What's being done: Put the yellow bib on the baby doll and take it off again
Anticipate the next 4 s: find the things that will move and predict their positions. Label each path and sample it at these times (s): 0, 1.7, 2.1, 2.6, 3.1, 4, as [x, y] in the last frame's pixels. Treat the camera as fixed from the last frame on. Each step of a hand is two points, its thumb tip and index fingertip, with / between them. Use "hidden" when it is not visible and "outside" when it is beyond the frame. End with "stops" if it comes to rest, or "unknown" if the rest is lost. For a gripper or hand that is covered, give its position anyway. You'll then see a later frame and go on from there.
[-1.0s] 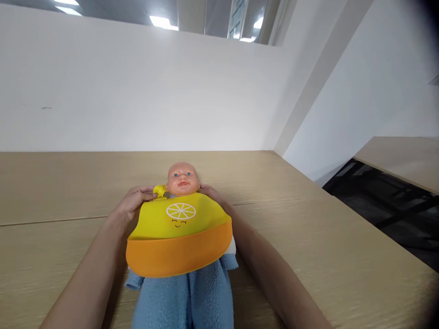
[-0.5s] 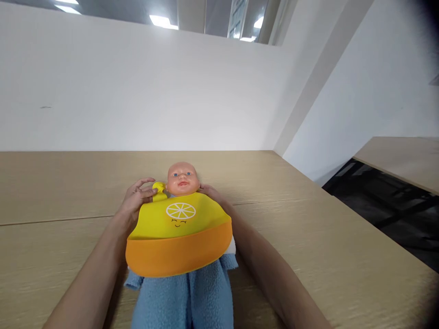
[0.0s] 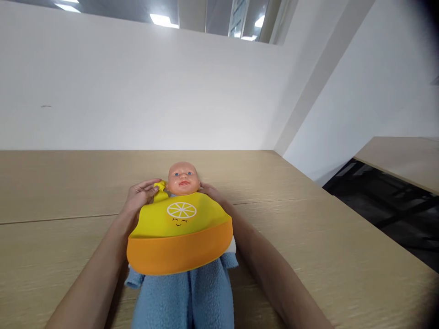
left hand: [163, 187]/[161, 182] [166, 188]/[161, 185] [168, 191]/[167, 187] [166, 193]/[169, 190] [163, 202]/[167, 190] [153, 218]/[155, 205]

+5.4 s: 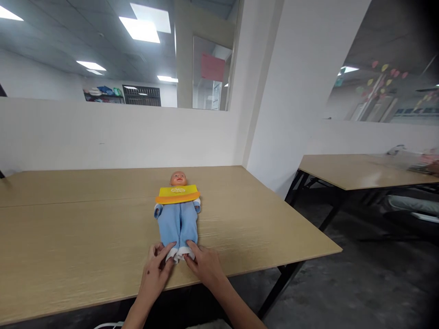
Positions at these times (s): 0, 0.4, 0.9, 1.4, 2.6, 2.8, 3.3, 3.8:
left hand: [171, 256]/[175, 243] [174, 256]/[178, 245] [175, 258]/[179, 244] [173, 256]/[180, 246] [168, 259]/[178, 240] [168, 259]/[178, 243] [164, 263]/[177, 246] [166, 264]/[172, 244]
right hand: [186, 256]/[187, 242] [185, 256]/[185, 244] [187, 256]/[186, 247] [190, 254]/[187, 244] [191, 255]/[186, 247] [187, 256]/[186, 247] [186, 256]/[186, 247] [193, 262]/[188, 241]

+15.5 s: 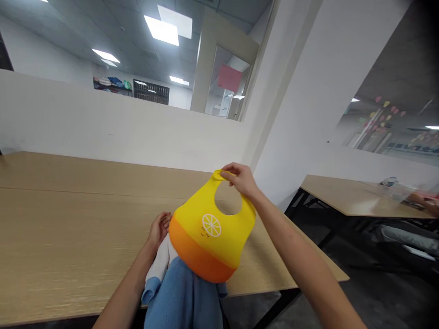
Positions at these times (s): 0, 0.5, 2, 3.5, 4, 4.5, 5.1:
yellow and orange bib: [211, 230] [261, 211] [242, 243] [246, 242] stops
baby doll in blue overalls: [184, 283] [187, 273] [188, 271] [186, 275] [186, 276] [187, 273] [186, 253]
left hand: [167, 213]/[169, 214] [171, 216]/[172, 216] [173, 219]/[172, 218] [183, 315]/[182, 296] unknown
right hand: [220, 173]/[222, 172] [252, 171]/[254, 171] [271, 232]/[271, 228] [204, 211]/[196, 215] [202, 209]/[190, 212] [204, 205]/[188, 210] [204, 196]/[189, 201]

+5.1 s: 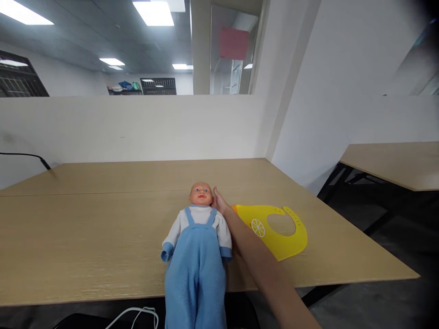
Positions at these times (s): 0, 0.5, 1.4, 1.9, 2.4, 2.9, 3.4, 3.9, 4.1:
baby doll in blue overalls: [198, 245] [199, 229] [199, 211] [201, 215] [197, 216] [195, 220] stops
left hand: [218, 193]/[212, 187] [209, 183]/[207, 181] [194, 197]/[204, 201] unknown
right hand: [214, 187]/[199, 193] [212, 180]/[198, 187] [207, 172]/[195, 177] [207, 173]/[202, 181] [220, 197]/[217, 198] [210, 291]/[205, 266] [203, 281]/[205, 262] [207, 280]/[210, 264] [209, 280]/[209, 264]

